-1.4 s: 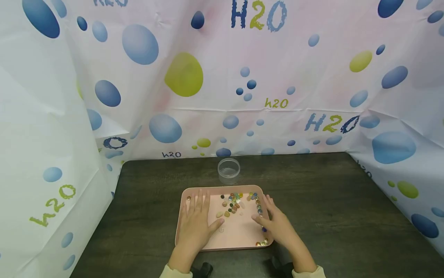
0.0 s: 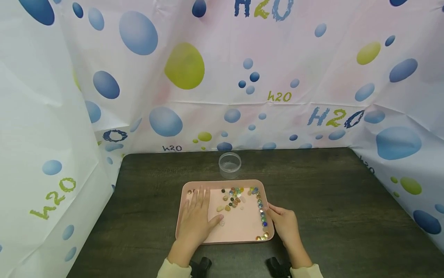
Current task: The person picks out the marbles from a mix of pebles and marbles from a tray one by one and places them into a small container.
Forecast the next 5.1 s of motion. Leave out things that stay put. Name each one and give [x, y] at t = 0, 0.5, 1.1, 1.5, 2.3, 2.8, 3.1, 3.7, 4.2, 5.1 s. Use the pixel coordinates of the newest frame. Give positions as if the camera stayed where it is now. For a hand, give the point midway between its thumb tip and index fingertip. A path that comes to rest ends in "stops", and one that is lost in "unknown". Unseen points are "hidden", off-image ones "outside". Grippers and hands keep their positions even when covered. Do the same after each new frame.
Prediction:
pale blue glass marble: [233, 189] [233, 189] [233, 189] [233, 189] [233, 189] [233, 190] [233, 190] [232, 190] [233, 190] [228, 171]
left hand: [214, 203] [204, 198] [215, 187] [218, 182] [229, 184] [234, 190] [234, 190] [234, 194] [234, 193] [228, 168]

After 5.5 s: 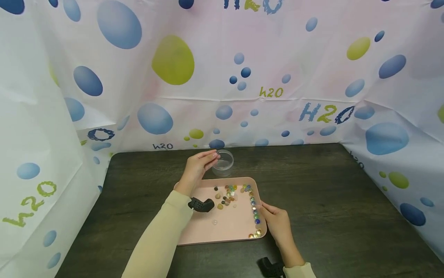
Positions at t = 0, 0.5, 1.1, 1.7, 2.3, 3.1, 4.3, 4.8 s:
pale blue glass marble: [218, 156] [219, 147] [218, 154] [220, 155] hidden hidden hidden hidden
left hand: [216, 153] [217, 145] [220, 150] [221, 153] [221, 154] [221, 161] [230, 188] [230, 193]

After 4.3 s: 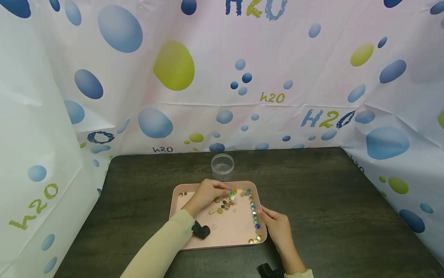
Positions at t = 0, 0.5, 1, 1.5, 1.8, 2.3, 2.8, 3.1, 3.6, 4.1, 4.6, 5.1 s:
greenish glass marble: hidden hidden [229, 197] [229, 196] [230, 193] [229, 179] [222, 164] [220, 158] [219, 154] [220, 159] [221, 159] hidden
left hand: [230, 191] [230, 197] [232, 201] [232, 199] [231, 194] [230, 178] [220, 163] [220, 157] [219, 152] [221, 157] stops

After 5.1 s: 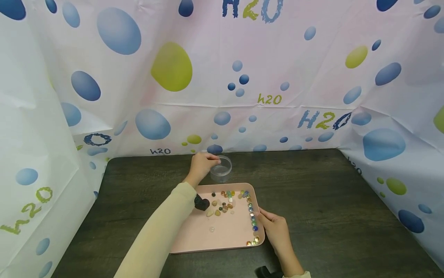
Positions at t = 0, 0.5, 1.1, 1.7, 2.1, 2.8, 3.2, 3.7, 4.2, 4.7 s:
amber glass marble: [224, 193] [224, 193] [224, 193] hidden hidden hidden [225, 194] [226, 195] [227, 194] [227, 181]
left hand: [220, 160] [222, 161] [228, 168] [228, 182] [227, 188] [224, 192] [226, 193] [229, 195] [230, 194] [229, 180]

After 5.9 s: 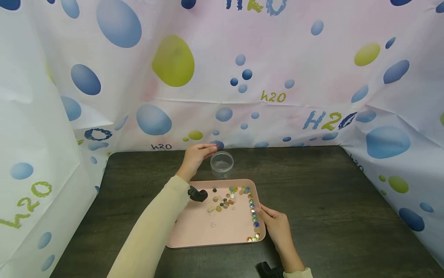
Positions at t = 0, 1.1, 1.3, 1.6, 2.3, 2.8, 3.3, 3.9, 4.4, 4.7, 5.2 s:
left hand: [216, 147] [220, 154] [220, 155] [220, 155] [222, 161] [229, 172] [234, 182] [235, 188] [235, 191] stops

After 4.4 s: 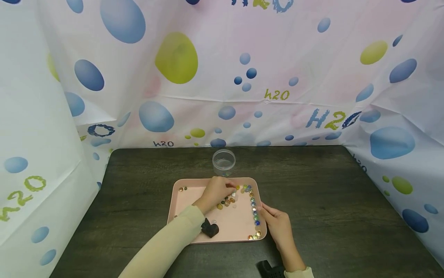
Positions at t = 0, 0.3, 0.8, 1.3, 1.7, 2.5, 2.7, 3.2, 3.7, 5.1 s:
green glass marble: [235, 188] [236, 188] [237, 189] [239, 189] [240, 189] [240, 176] [239, 171] [231, 160] [224, 149] [222, 154]
left hand: [237, 189] [237, 189] [238, 191] [241, 192] [241, 192] [242, 175] [240, 169] [231, 158] [224, 147] [223, 153]

